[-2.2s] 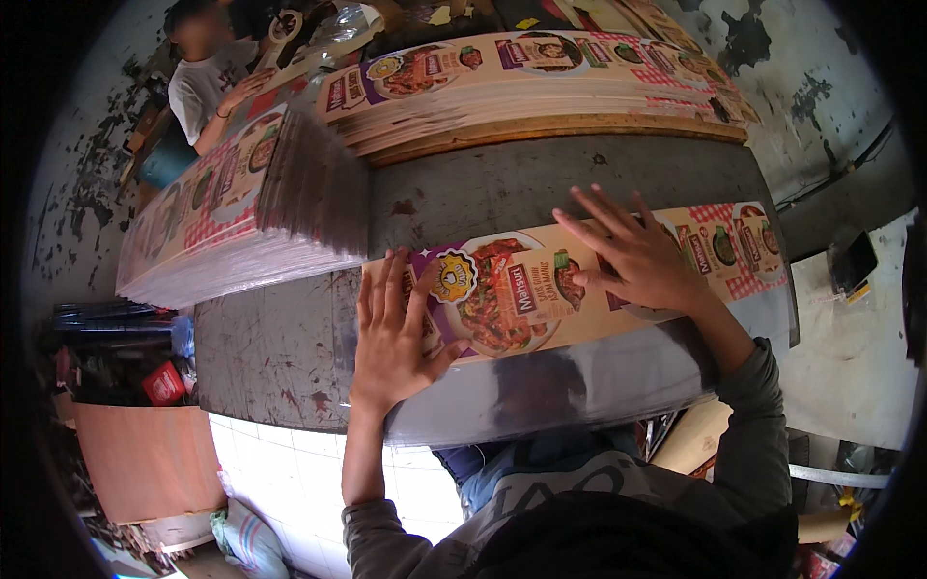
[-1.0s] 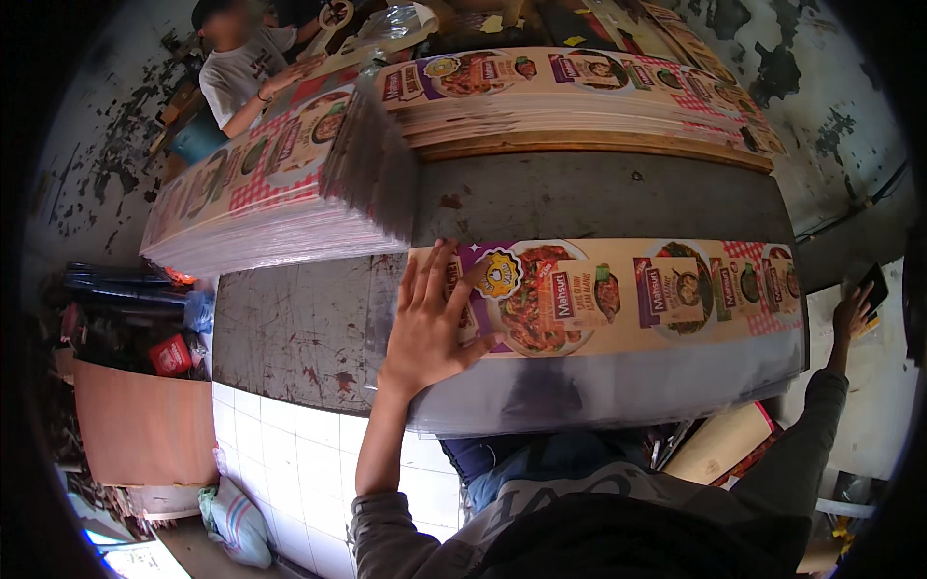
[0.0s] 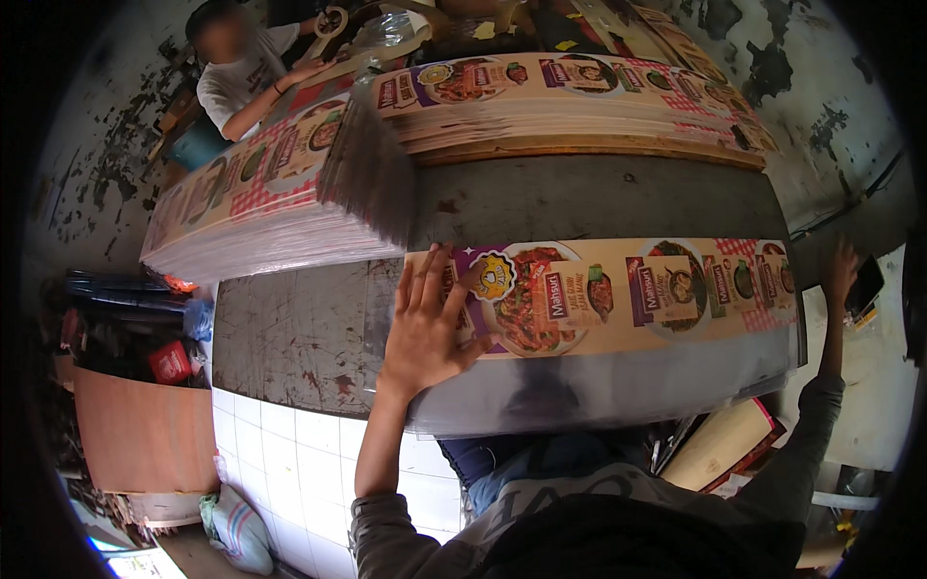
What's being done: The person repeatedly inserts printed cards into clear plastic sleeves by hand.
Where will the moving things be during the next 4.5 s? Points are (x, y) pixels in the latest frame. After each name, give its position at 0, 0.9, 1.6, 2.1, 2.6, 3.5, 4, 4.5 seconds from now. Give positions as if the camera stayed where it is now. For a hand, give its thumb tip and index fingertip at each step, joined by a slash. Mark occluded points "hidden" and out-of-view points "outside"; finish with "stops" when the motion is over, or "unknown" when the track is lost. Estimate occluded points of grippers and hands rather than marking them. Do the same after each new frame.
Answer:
left hand: (494, 335)/(477, 265) (499, 336)/(466, 256) (497, 330)/(466, 262) (498, 330)/(466, 259) (500, 330)/(468, 261) (495, 328)/(472, 270) (489, 320)/(459, 275) (489, 321)/(462, 263)
right hand: (830, 260)/(838, 237) (633, 289)/(644, 240) (788, 252)/(788, 225) (848, 310)/(853, 287) (849, 311)/(852, 287) (766, 250)/(769, 222) (659, 293)/(676, 239) (658, 293)/(674, 241)

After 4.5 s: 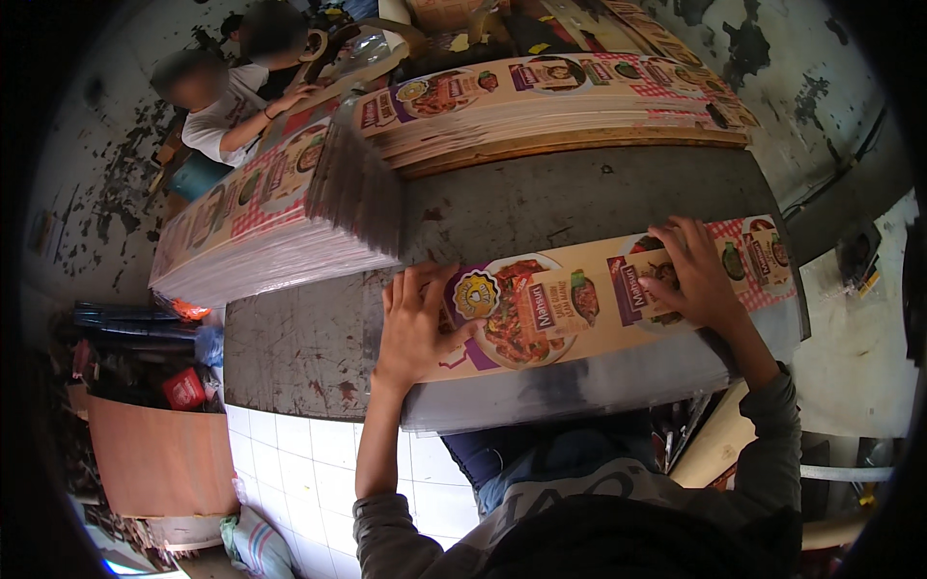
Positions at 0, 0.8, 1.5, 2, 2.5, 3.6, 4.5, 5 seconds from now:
printed Mahsuri sauce card: (591, 298) (591, 302) (592, 309) (590, 308) (594, 301) (592, 308) (590, 319) (589, 321)
clear plastic sleeve: (595, 356) (595, 353) (596, 351) (594, 349) (603, 342) (592, 337) (588, 321) (587, 320)
left hand: (480, 324)/(450, 270) (484, 327)/(453, 277) (479, 319)/(454, 281) (442, 320)/(424, 287) (431, 308)/(417, 282) (452, 324)/(428, 286) (454, 317)/(423, 291) (443, 316)/(416, 292)
right hand: (647, 281)/(658, 228) (646, 279)/(662, 236) (649, 277)/(665, 240) (727, 273)/(733, 229) (723, 263)/(735, 226) (741, 260)/(749, 224) (739, 254)/(751, 233) (736, 254)/(752, 235)

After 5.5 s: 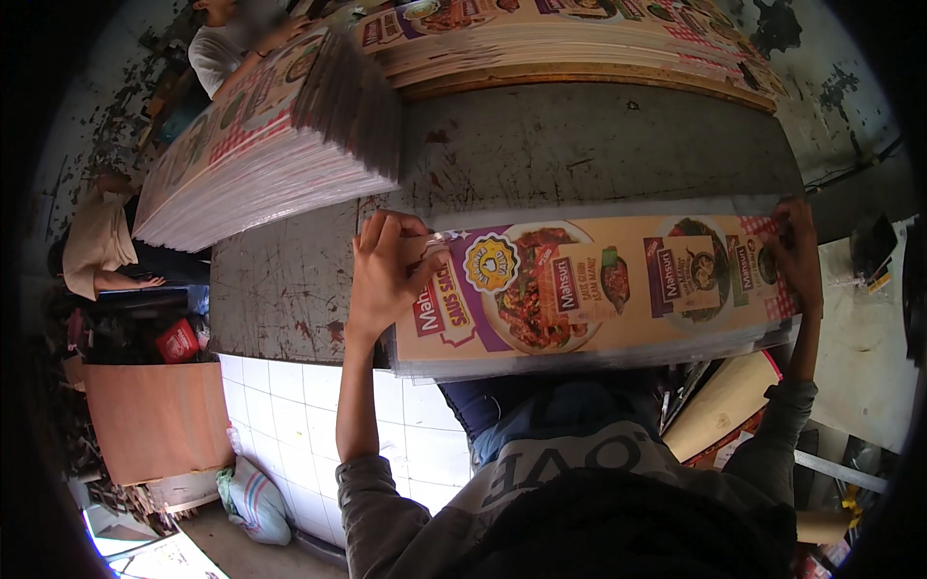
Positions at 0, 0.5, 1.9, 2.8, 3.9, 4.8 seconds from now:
printed Mahsuri sauce card: (611, 282) (612, 278) (607, 284) (600, 273) (586, 269) (589, 123)
clear plastic sleeve: (611, 282) (612, 278) (607, 281) (601, 270) (587, 266) (589, 123)
left hand: (443, 255)/(420, 236) (434, 245)/(417, 229) (422, 241)/(405, 230) (356, 233)/(340, 237) (300, 234)/(296, 226) (529, 313)/(522, 226)
right hand: (770, 237)/(779, 213) (774, 219)/(780, 216) (789, 227)/(792, 221) (824, 214)/(827, 219) (832, 197)/(813, 189) (741, 111)/(741, 90)

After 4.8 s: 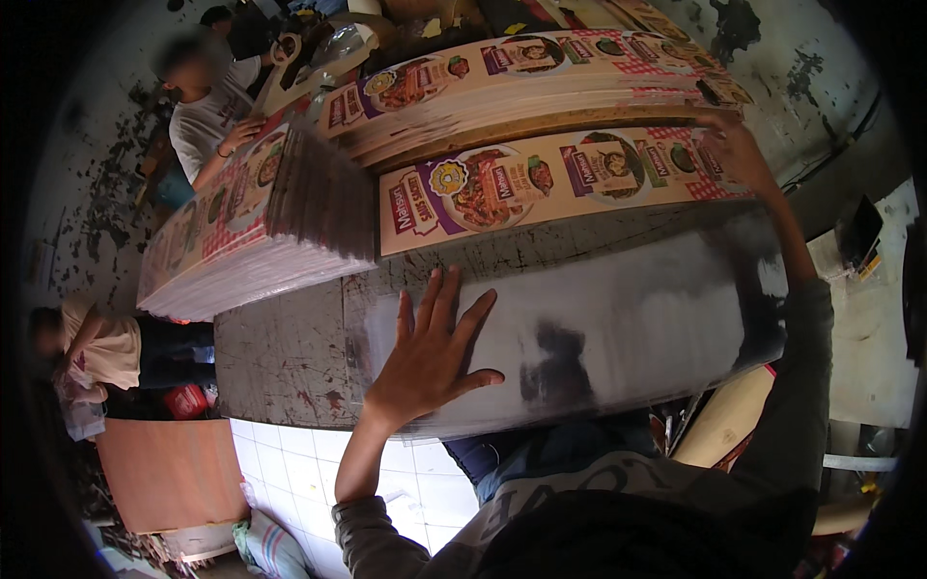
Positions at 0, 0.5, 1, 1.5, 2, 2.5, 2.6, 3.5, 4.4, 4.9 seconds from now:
printed Mahsuri sauce card: (550, 177) (552, 155) stops
clear plastic sleeve: (550, 177) (552, 155) stops
printed Mahsuri sauce card: (500, 56) (500, 56) (500, 56) (499, 61) (509, 63) (629, 224) (621, 284) (650, 230) (296, 288) (320, 261)
clear plastic sleeve: (594, 330) (594, 330) (594, 330) (594, 330) (594, 330) (593, 349) (596, 370) (589, 350) stops
left hand: (501, 375)/(486, 296) (504, 392)/(491, 306) (498, 356)/(469, 284) (496, 354)/(470, 287) (491, 351)/(469, 290) (472, 350)/(470, 314) (462, 350)/(463, 319) (448, 354)/(430, 321) (436, 356)/(438, 347) (427, 355)/(438, 342)
right hand: (701, 133)/(698, 111) (685, 296)/(688, 238) (574, 84)/(565, 59) (585, 78)/(583, 72) (594, 80)/(568, 50) (764, 264)/(741, 229) (745, 308)/(735, 272) (764, 217)/(786, 190) (328, 264)/(341, 207) (323, 239)/(342, 180)

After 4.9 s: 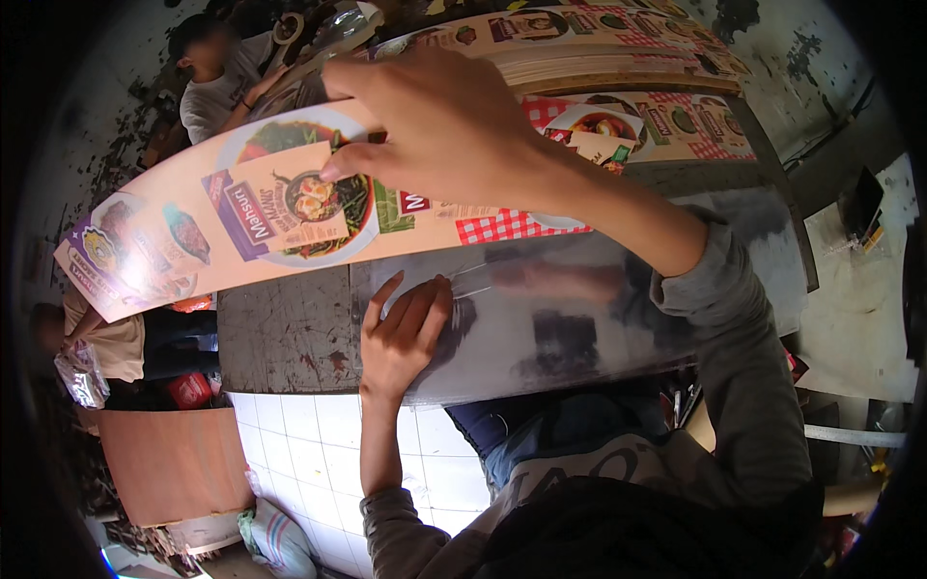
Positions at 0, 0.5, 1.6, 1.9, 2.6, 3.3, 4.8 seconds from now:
printed Mahsuri sauce card: (330, 188) (359, 222) (601, 216) (601, 216) (601, 209) (603, 215) (586, 237)
clear plastic sleeve: (597, 304) (594, 311) (574, 321) (573, 324) (575, 320) (576, 322) (577, 313)
left hand: (434, 307)/(446, 291) (432, 298)/(410, 298) (377, 288)/(359, 271) (374, 287)/(360, 275) (372, 286)/(363, 282) (374, 286)/(368, 278) (542, 402)/(548, 336)
right hand: (336, 162)/(359, 106) (363, 199)/(387, 155) (724, 204)/(716, 170) (727, 206)/(722, 172) (724, 202)/(720, 171) (726, 207)/(711, 168) (532, 220)/(536, 181)

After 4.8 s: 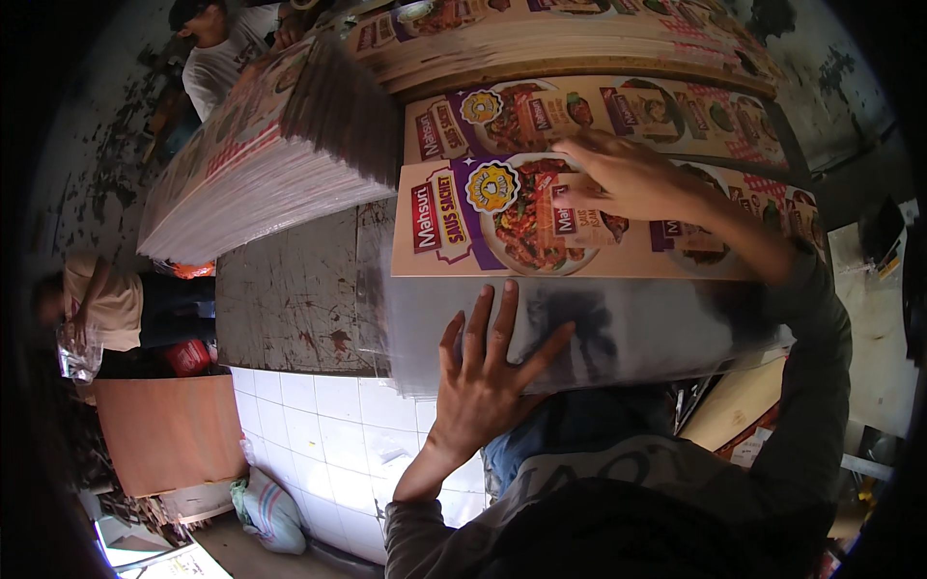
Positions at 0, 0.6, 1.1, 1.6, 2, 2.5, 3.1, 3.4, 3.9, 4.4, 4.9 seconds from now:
printed Mahsuri sauce card: (616, 229) (593, 254) (600, 277) (618, 269) (619, 271) (619, 299) (620, 297) (621, 297) (618, 288) (639, 272) (619, 289)
clear plastic sleeve: (597, 307) (585, 304) (595, 303) (619, 297) (619, 291) (619, 298) (620, 295) (621, 294) (618, 286) (639, 269) (619, 286)
left hand: (555, 399)/(568, 332) (521, 355)/(570, 323) (536, 356)/(575, 317) (501, 309)/(466, 226) (496, 299)/(457, 223) (488, 301)/(451, 248) (454, 271)/(428, 254) (438, 255)/(425, 249) (430, 233)/(418, 231) (558, 306)/(519, 245) (459, 305)/(408, 255)
right hand: (560, 205)/(566, 163) (535, 226)/(534, 183) (568, 283)/(540, 206) (733, 284)/(747, 196) (733, 271)/(756, 193) (735, 265)/(761, 224) (756, 240)/(770, 220) (769, 234)/(781, 225) (765, 217)/(775, 209) (556, 355)/(564, 259) (793, 259)/(801, 230)

